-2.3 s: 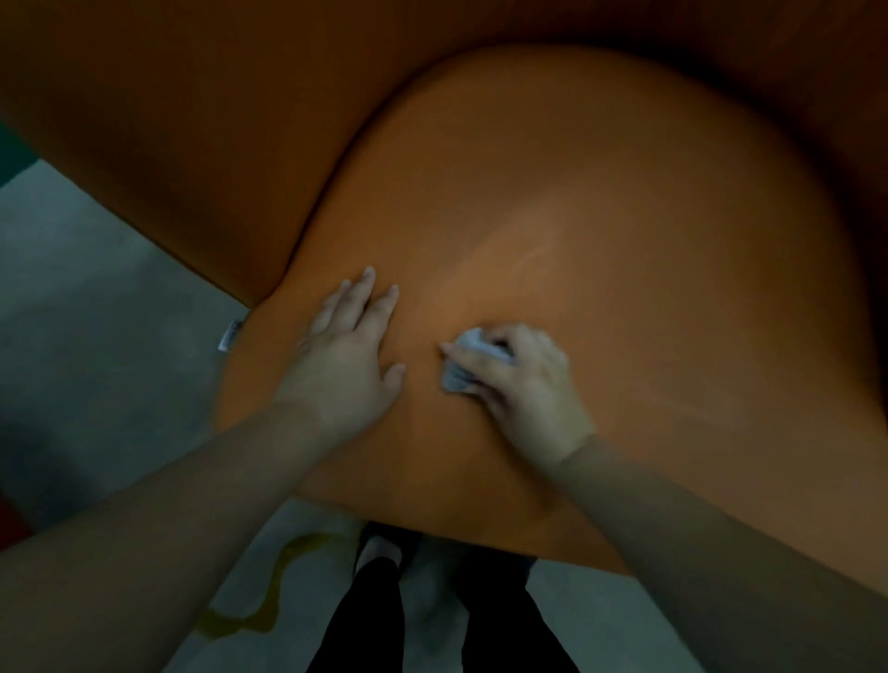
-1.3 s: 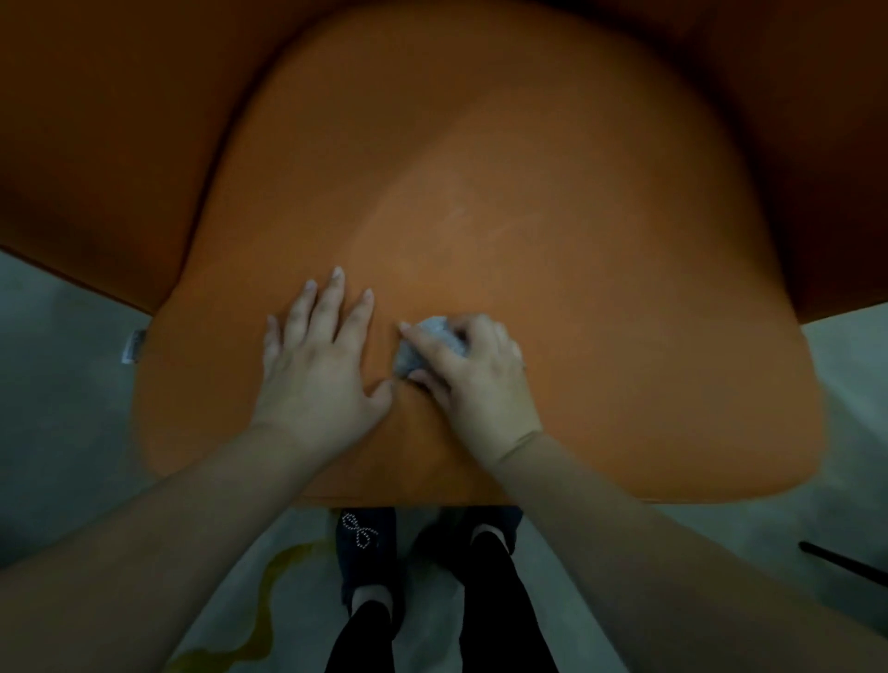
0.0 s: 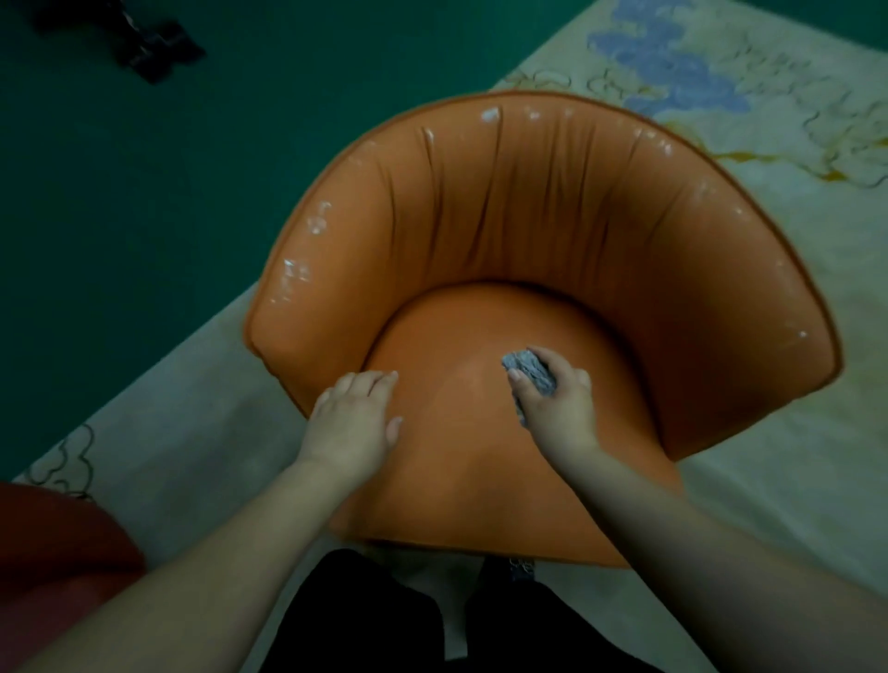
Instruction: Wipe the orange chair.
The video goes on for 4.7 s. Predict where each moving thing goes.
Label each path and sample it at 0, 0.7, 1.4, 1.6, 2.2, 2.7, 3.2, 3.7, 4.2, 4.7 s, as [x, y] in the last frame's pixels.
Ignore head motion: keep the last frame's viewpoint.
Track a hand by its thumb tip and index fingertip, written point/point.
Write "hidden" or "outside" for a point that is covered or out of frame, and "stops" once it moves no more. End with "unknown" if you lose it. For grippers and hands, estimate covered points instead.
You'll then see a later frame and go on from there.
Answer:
gray cleaning cloth: [529, 379] [312, 308] [331, 282] [320, 276] [289, 309] [287, 308] [278, 279] [281, 267] [298, 229] [318, 191]
left hand: [402, 407]/[394, 360] [187, 305]/[195, 255] [257, 246]/[265, 216] [272, 238]/[287, 199] [285, 252]/[314, 185] [290, 252]/[319, 179] [292, 233]/[320, 169] [293, 221]/[321, 168] [314, 185]/[337, 144] [322, 178]/[354, 139]
right hand: [518, 368]/[531, 343] [302, 290]/[333, 274] [325, 263]/[359, 256] [319, 260]/[354, 257] [286, 302]/[322, 292] [289, 305]/[317, 288] [272, 276]/[300, 257] [269, 264]/[295, 244] [288, 232]/[302, 207] [311, 192]/[325, 167]

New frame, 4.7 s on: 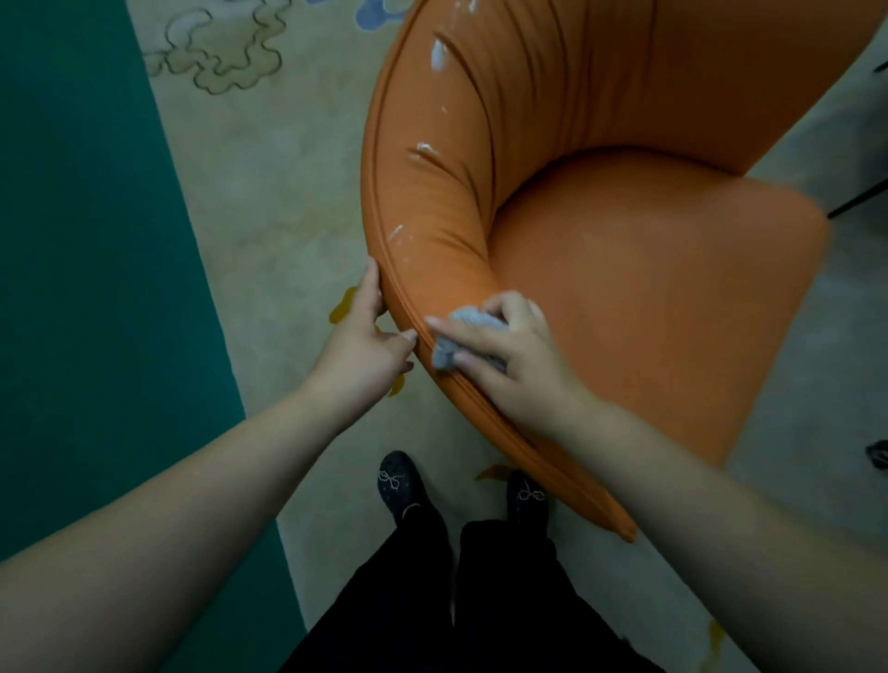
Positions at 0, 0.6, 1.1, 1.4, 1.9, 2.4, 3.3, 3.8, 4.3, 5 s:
gray cleaning cloth: [466, 339] [521, 393] [592, 456] [521, 379] [432, 275] [397, 169] [465, 151] [454, 123] [488, 18] [473, 60]
left hand: [415, 327]/[368, 251] [478, 389]/[399, 306] [482, 377]/[401, 317] [461, 352]/[385, 293] [412, 320]/[382, 248] [411, 267]/[363, 191] [383, 131]/[365, 76] [427, 74]/[389, 42] [457, 100]/[389, 28] [452, 100]/[389, 26]
right hand: [456, 350]/[434, 309] [509, 412]/[494, 369] [574, 470]/[566, 424] [504, 394]/[496, 348] [414, 291]/[408, 248] [373, 179]/[377, 132] [447, 155]/[460, 111] [429, 134]/[454, 75] [478, 7]/outside [470, 63]/[468, 20]

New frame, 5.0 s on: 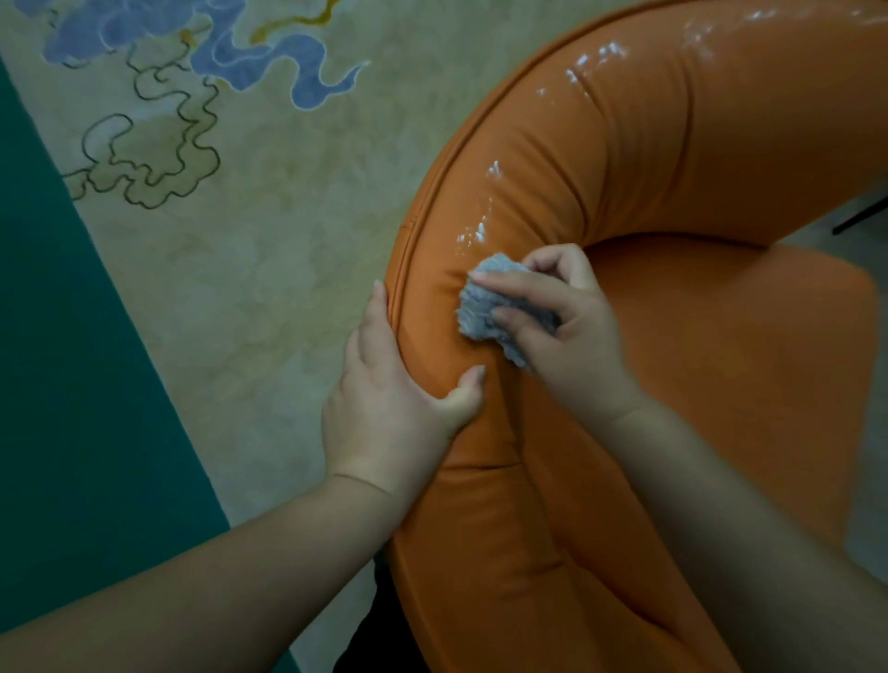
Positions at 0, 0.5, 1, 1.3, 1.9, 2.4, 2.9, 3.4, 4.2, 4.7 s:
gray cleaning cloth: [501, 304] [466, 265] [487, 209] [482, 236] [500, 254] [593, 340] [571, 234] [619, 111] [640, 35] [617, 81]
left hand: [486, 372]/[375, 275] [494, 374]/[381, 277] [490, 371]/[382, 278] [490, 373]/[381, 276] [487, 367]/[376, 280] [490, 365]/[383, 273] [409, 221]/[401, 125] [522, 148]/[539, 53] [541, 92]/[613, 16] [559, 78]/[631, 21]
right hand: [495, 305]/[486, 257] [446, 280]/[448, 222] [468, 224]/[468, 177] [463, 245]/[465, 198] [485, 265]/[489, 217] [572, 337]/[589, 289] [563, 209]/[615, 182] [631, 86]/[670, 59] [618, 38]/[666, 0] [601, 77]/[636, 43]

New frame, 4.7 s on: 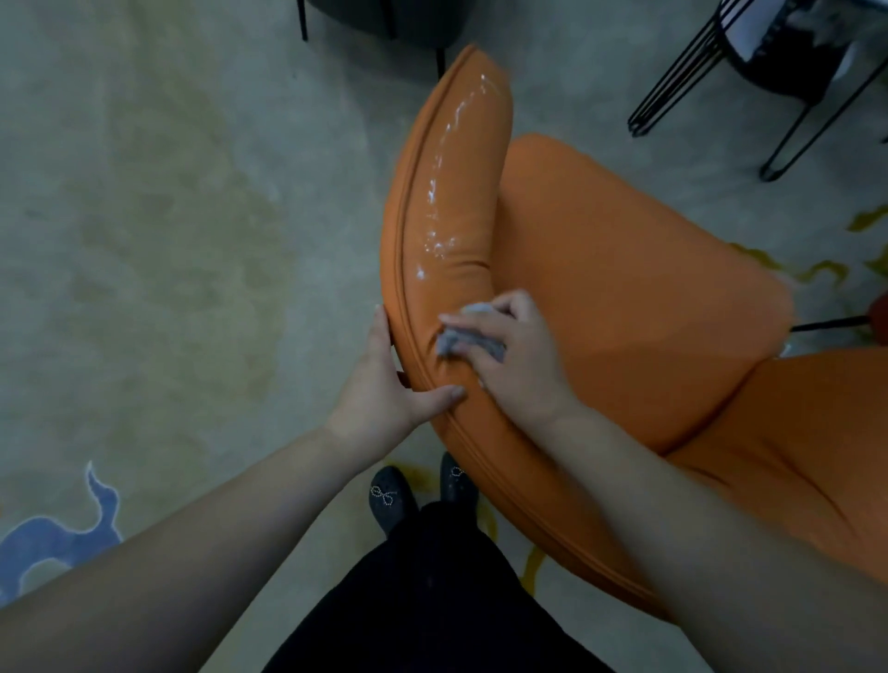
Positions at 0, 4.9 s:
gray cleaning cloth: [470, 334] [526, 204]
left hand: [467, 389]/[404, 297] [465, 153]/[416, 119]
right hand: [455, 342]/[444, 309] [528, 174]/[538, 156]

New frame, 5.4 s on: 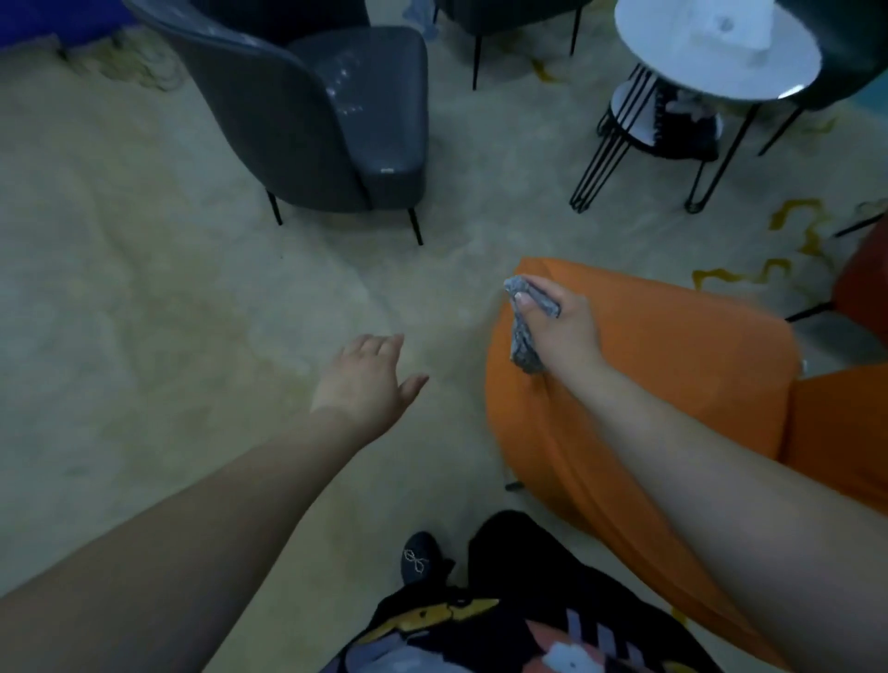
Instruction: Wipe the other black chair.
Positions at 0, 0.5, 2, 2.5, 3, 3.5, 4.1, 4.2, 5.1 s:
gray cleaning cloth: [527, 319] [478, 254] [514, 2] outside outside outside [367, 17] [362, 44] [345, 103]
left hand: [424, 367]/[396, 326] [379, 266]/[359, 236] [417, 2]/outside outside outside outside [365, 63]/[342, 76] [364, 85]/[341, 97] [377, 116]/[340, 130]
right hand: [516, 300]/[518, 282] [473, 230]/[475, 221] outside outside outside outside [357, 14]/[348, 17] [355, 42]/[344, 43] [351, 105]/[334, 101]

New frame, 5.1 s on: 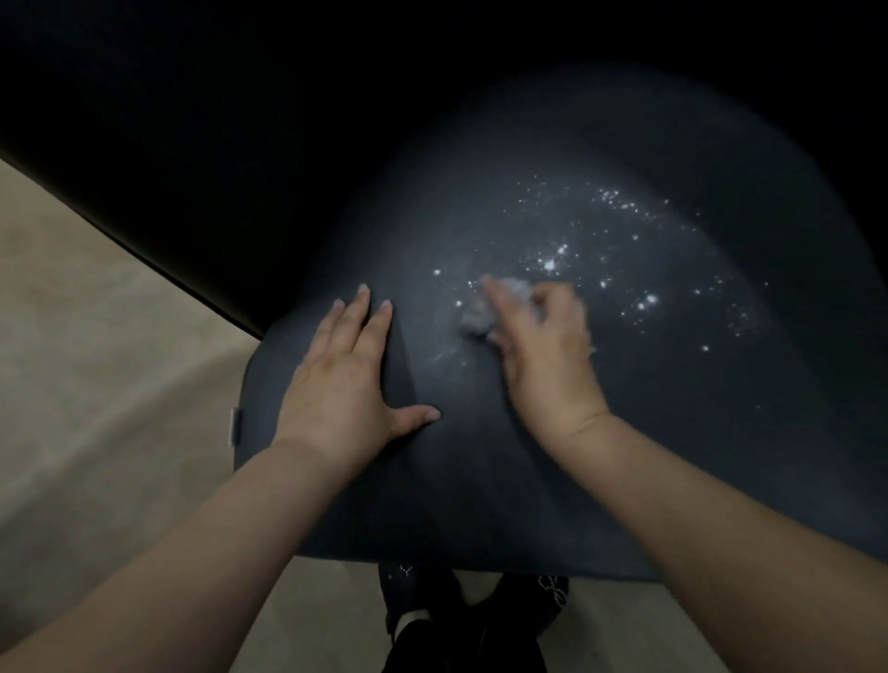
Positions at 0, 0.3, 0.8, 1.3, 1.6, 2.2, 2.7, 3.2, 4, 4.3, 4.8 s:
gray cleaning cloth: [499, 308] [452, 359] [485, 291] [504, 248] [440, 259] [466, 195] [559, 126] [626, 151] [705, 107] [680, 230] [737, 259]
left hand: [440, 412]/[382, 291] [435, 410]/[381, 292] [428, 404]/[360, 288] [440, 374]/[363, 259] [465, 339]/[392, 228] [488, 295]/[413, 191] [531, 263]/[470, 164] [568, 253]/[516, 155] [602, 232]/[559, 146] [587, 233]/[557, 144] [596, 252]/[584, 181]
right hand: [500, 328]/[493, 274] [452, 382]/[427, 330] [494, 310]/[470, 259] [491, 267]/[484, 232] [437, 281]/[412, 233] [468, 216]/[445, 167] [564, 139]/[554, 91] [623, 160]/[618, 128] [711, 99]/[711, 68] [678, 238]/[666, 209] [743, 264]/[749, 222]

